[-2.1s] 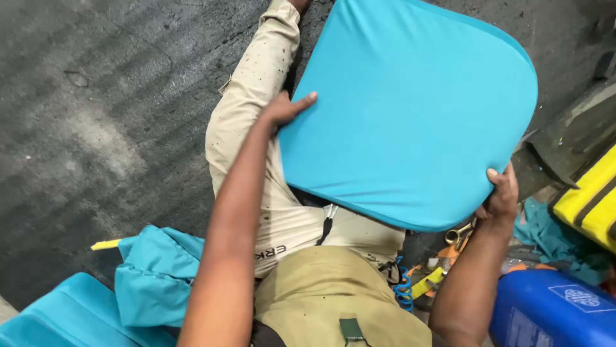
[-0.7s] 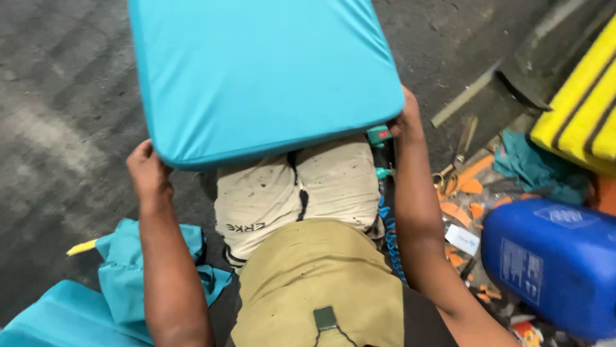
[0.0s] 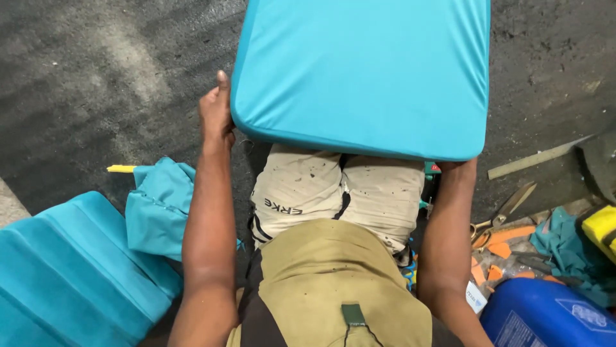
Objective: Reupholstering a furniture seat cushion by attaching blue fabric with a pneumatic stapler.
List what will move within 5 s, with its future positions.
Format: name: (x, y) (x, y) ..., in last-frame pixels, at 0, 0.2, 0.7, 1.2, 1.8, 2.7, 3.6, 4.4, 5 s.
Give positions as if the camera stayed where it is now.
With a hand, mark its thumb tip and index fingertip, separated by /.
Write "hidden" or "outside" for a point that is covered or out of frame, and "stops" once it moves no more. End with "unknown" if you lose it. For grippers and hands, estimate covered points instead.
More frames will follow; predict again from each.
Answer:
blue fabric-covered seat cushion with plywood base: (364, 58) (363, 63) (365, 65) (375, 115) (378, 91) (360, 94) (366, 98) stops
left hand: (221, 73)/(238, 92) (216, 74)/(230, 104) (241, 88)/(252, 86) (230, 111)/(239, 133) (218, 113)/(218, 136) (246, 160)/(247, 155) (205, 131)/(231, 125) (208, 115)/(228, 129) (226, 118)/(231, 122)
right hand: (458, 102)/(448, 89) (467, 121)/(459, 108) (462, 204)/(462, 190) (475, 211)/(475, 194) (263, 160)/(240, 118) (246, 186)/(223, 132) (241, 158)/(222, 121) (245, 161)/(224, 126) (249, 160)/(225, 130)

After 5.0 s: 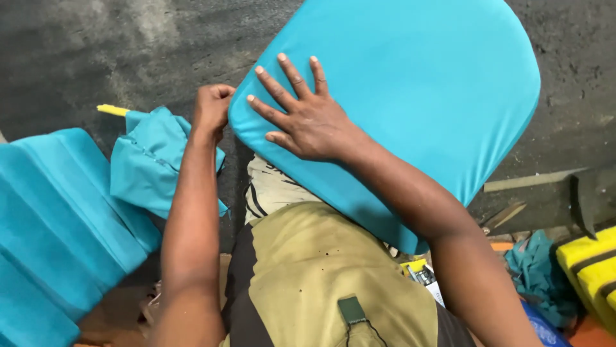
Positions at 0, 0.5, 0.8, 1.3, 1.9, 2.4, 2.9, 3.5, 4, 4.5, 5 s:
blue fabric-covered seat cushion with plywood base: (393, 106) (396, 104) (393, 103) (407, 119) (368, 118) (382, 118) (396, 106) (464, 126) (551, 134) (500, 125) (495, 128)
left hand: (243, 92)/(247, 97) (241, 74)/(245, 85) (245, 48)/(254, 78) (259, 100)/(260, 105) (254, 84)/(260, 85) (252, 85)/(258, 94) (263, 72)/(283, 79) (386, 202)/(372, 180) (547, 212)/outside (514, 115)/(536, 55) (451, 125)/(466, 71)
right hand: (266, 136)/(250, 99) (267, 136)/(252, 97) (265, 139)/(251, 100) (279, 153)/(263, 113) (464, 198)/(461, 184) (493, 176)/(479, 170) (509, 176)/(496, 163) (559, 178)/(544, 148) (606, 177)/(594, 129) (547, 109)/(544, 84) (499, 178)/(497, 183)

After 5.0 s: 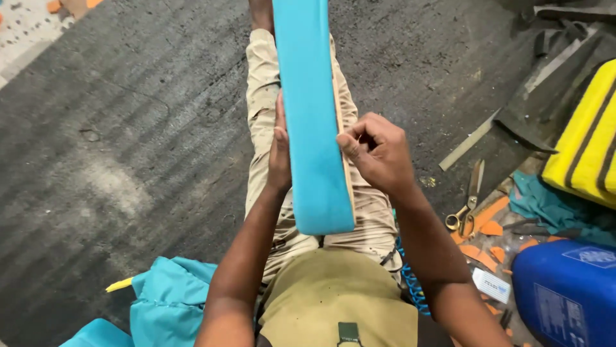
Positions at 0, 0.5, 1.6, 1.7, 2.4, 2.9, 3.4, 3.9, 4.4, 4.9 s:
blue fabric-covered seat cushion with plywood base: (313, 111) (315, 113) (308, 106) (305, 106) (269, 115) (256, 116) (270, 119) (267, 111) (266, 113) (307, 105)
teal pneumatic stapler: (403, 190) (403, 190) (403, 190) (403, 190) (403, 190) (403, 190) (412, 182) (365, 131) (310, 152) (394, 165)
left hand: (276, 129)/(279, 90) (294, 152)/(285, 96) (356, 162)/(353, 144) (351, 156)/(350, 142) (253, 166)/(228, 125) (249, 163)/(200, 138) (259, 159)/(206, 133) (267, 160)/(206, 132) (268, 165)/(208, 133) (344, 183)/(269, 119)
right hand: (338, 139)/(348, 142) (348, 146)/(360, 133) (368, 193)/(387, 207) (359, 181)/(367, 197) (302, 160)/(303, 175) (264, 163)/(274, 174) (407, 184)/(411, 183) (356, 149)/(357, 134) (313, 168)/(312, 158) (387, 168)/(406, 156)

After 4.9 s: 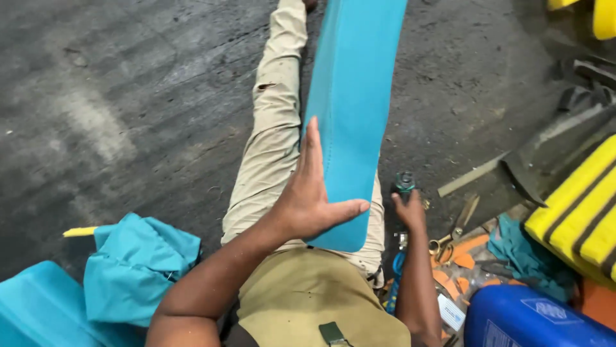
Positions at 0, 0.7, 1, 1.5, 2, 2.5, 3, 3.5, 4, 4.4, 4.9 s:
blue fabric-covered seat cushion with plywood base: (351, 116) (351, 110) (348, 119) (342, 113) (343, 109) (347, 104) (292, 95) (278, 94) (287, 112) (301, 113) (298, 110)
teal pneumatic stapler: (405, 191) (390, 217) (390, 217) (390, 217) (390, 217) (390, 217) (390, 217) (390, 217) (390, 217) (399, 216) (421, 156)
left hand: (363, 207)/(306, 117) (360, 209)/(318, 127) (302, 170)/(307, 114) (322, 182)/(318, 124) (331, 182)/(319, 125) (322, 168)/(316, 108) (293, 54)/(258, 17) (244, 28)/(237, 12) (291, 66)/(247, 19) (294, 67)/(250, 19) (294, 74)/(245, 16)
right hand: (397, 191)/(419, 185) (394, 69)/(400, 83) (397, 69)/(410, 89) (387, 71)/(400, 86) (395, 74)/(406, 80) (402, 70)/(400, 83) (336, 48)/(327, 58) (320, 51)/(319, 66) (321, 64)/(319, 76) (393, 222)/(400, 215) (404, 165)/(412, 156)

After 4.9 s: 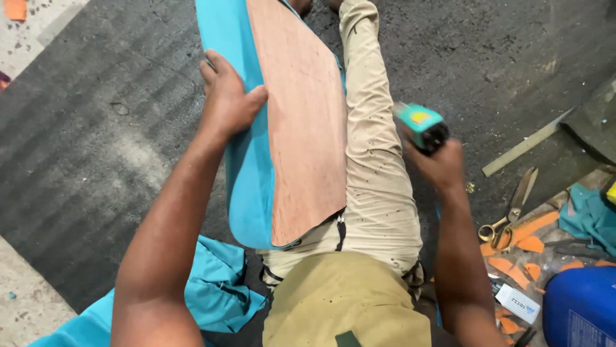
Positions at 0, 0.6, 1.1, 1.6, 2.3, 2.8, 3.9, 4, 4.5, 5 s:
blue fabric-covered seat cushion with plywood base: (279, 120) (272, 124) (268, 126) (280, 122) (290, 130) (290, 137) (280, 125) (279, 121) (282, 116) (288, 125)
teal pneumatic stapler: (422, 132) (309, 75) (311, 104) (428, 135) hidden hidden (406, 163) (406, 163) (406, 163) (413, 171)
left hand: (264, 87)/(201, 47) (260, 92)/(197, 48) (265, 91)/(201, 45) (284, 103)/(220, 59) (199, 54)/(228, 12) (205, 29)/outside outside outside outside outside
right hand: (405, 146)/(413, 133) (309, 109)/(303, 82) (313, 133)/(306, 103) (415, 145)/(432, 137) outside outside/(317, 7) outside outside outside (402, 177)/(415, 170)

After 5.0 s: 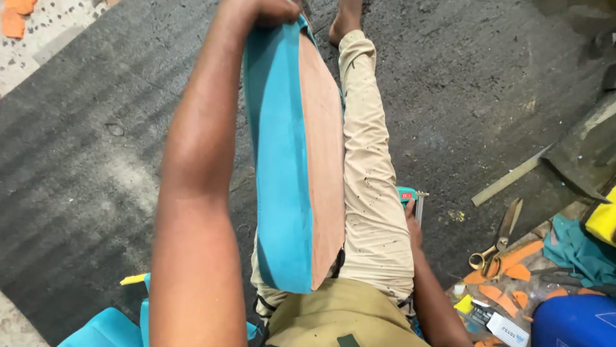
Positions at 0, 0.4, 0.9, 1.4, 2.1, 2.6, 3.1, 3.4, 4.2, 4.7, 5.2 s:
blue fabric-covered seat cushion with plywood base: (292, 154) (292, 165) (286, 166) (329, 162) (303, 160) (279, 158) (279, 143) (280, 145) (274, 153) (279, 156) (386, 152)
teal pneumatic stapler: (411, 203) (429, 158) (342, 40) (416, 169) (407, 178) (396, 188) (399, 158) (404, 162) (303, 68) (325, 94) (443, 212)
left hand: (292, 20)/(279, 25) (287, 29)/(280, 34) (282, 30)/(262, 15) (271, 90)/(280, 55) (236, 96)/(257, 57) (277, 84)/(225, 52) (274, 70)/(211, 38) (270, 76)/(211, 43) (267, 90)/(206, 51) (283, 101)/(209, 45) (349, 182)/(339, 151)
right hand: (400, 209)/(413, 203) (415, 171)/(421, 167) (340, 74)/(345, 71) (409, 181)/(428, 171) (336, 77)/(335, 83) (299, 73)/(298, 87) (396, 173)/(406, 169) (393, 167)/(403, 156) (310, 95)/(310, 85) (325, 123)/(321, 104) (443, 205)/(443, 202)

